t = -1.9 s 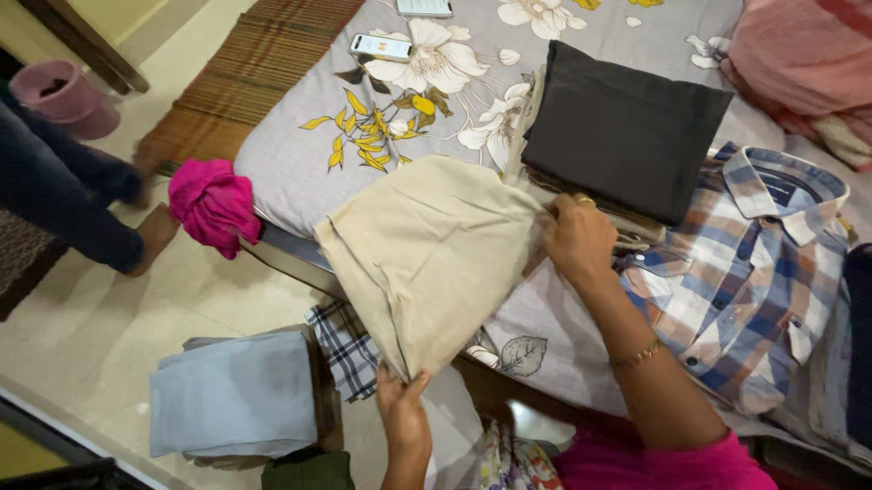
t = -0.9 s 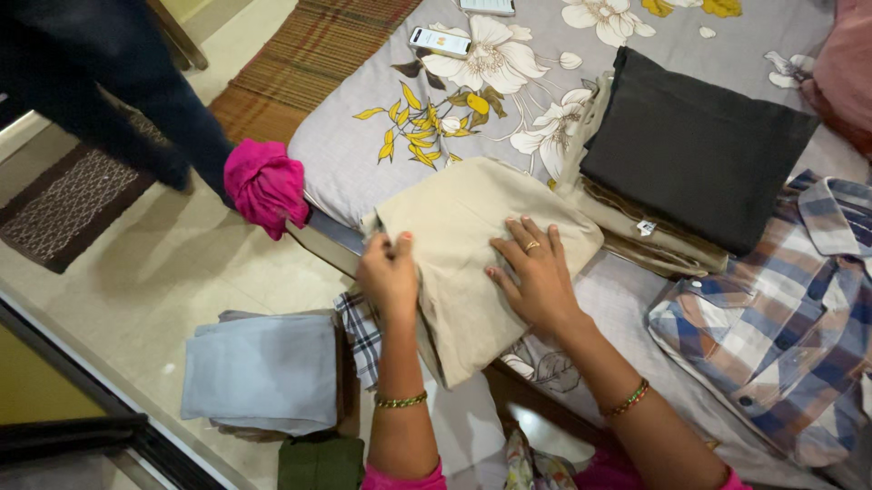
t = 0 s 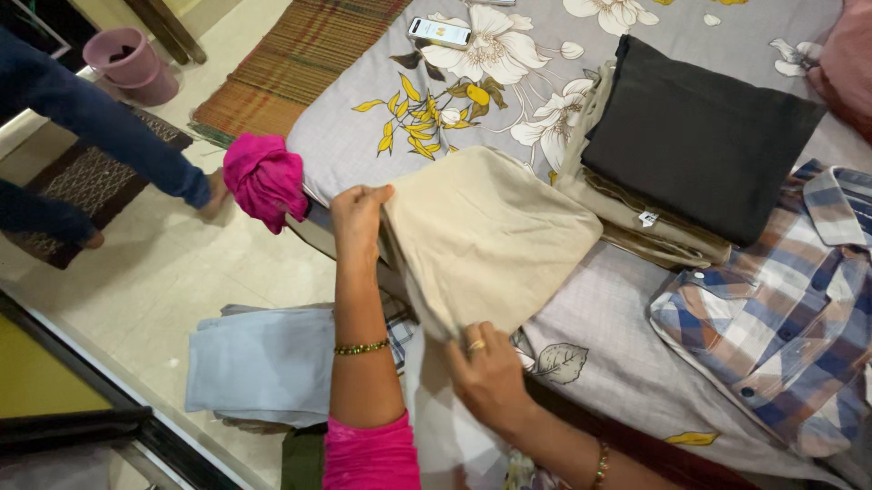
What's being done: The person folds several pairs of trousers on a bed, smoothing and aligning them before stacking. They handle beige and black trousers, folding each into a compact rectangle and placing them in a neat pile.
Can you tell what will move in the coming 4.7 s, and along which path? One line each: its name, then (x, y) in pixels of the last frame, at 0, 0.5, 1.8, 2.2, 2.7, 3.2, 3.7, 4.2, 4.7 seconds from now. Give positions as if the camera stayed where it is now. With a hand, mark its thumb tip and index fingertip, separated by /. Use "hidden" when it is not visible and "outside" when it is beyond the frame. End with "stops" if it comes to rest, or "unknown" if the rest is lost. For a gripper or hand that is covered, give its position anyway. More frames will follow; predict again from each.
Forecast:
beige folded trousers: (484, 242) (486, 244) (472, 238) (483, 248) (542, 211) (530, 289) (769, 116) (718, 121) (717, 129)
left hand: (390, 187)/(384, 198) (373, 208)/(375, 215) (475, 279)/(446, 234) (459, 327)/(445, 283) (477, 224)/(467, 216) (475, 285)/(463, 242) (680, 81)/(648, 2) (643, 100)/(631, 62) (703, 126)/(690, 70)
right hand: (455, 355)/(453, 340) (462, 353)/(449, 332) (540, 270)/(554, 282) (547, 236)/(548, 229) (710, 213)/(679, 189) (619, 334)/(644, 255) (849, 204)/outside (772, 166)/(797, 130) (699, 143)/(724, 102)

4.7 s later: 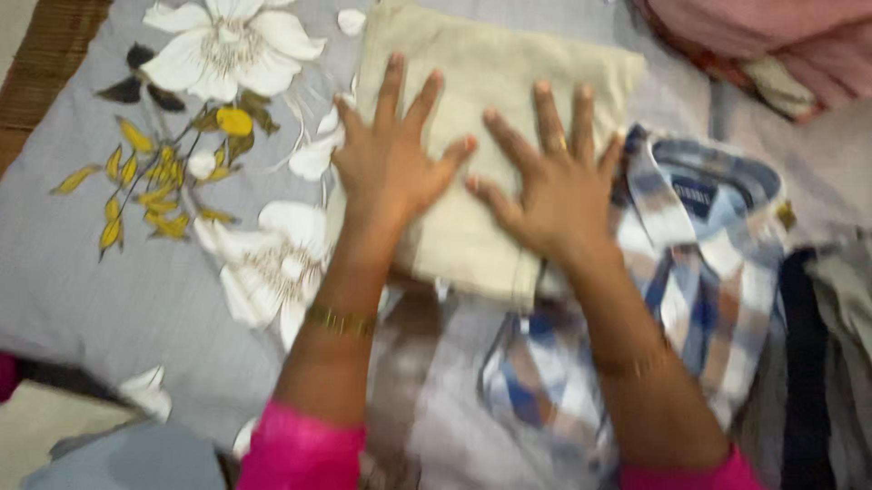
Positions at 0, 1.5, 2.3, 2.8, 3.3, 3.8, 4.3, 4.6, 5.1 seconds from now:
beige folded trousers: (488, 150) (518, 159) (328, 178) (31, 276) (53, 246) (102, 247) (62, 259) (53, 266) outside
stack of folded black and khaki trousers: hidden (391, 24) (30, 51) outside outside outside outside outside outside
left hand: (471, 147)/(433, 66) (429, 155)/(385, 189) (218, 309)/(94, 299) (113, 355)/(137, 346) (106, 278)/(161, 289) (142, 273)/(152, 324) (44, 321)/(8, 432) outside outside
right hand: (466, 182)/(485, 111) (580, 200)/(574, 200) (460, 177)/(451, 182) outside/(11, 186) outside (64, 226)/(37, 148) (52, 201)/(57, 128) (51, 218)/(63, 175) (77, 180)/(59, 160)

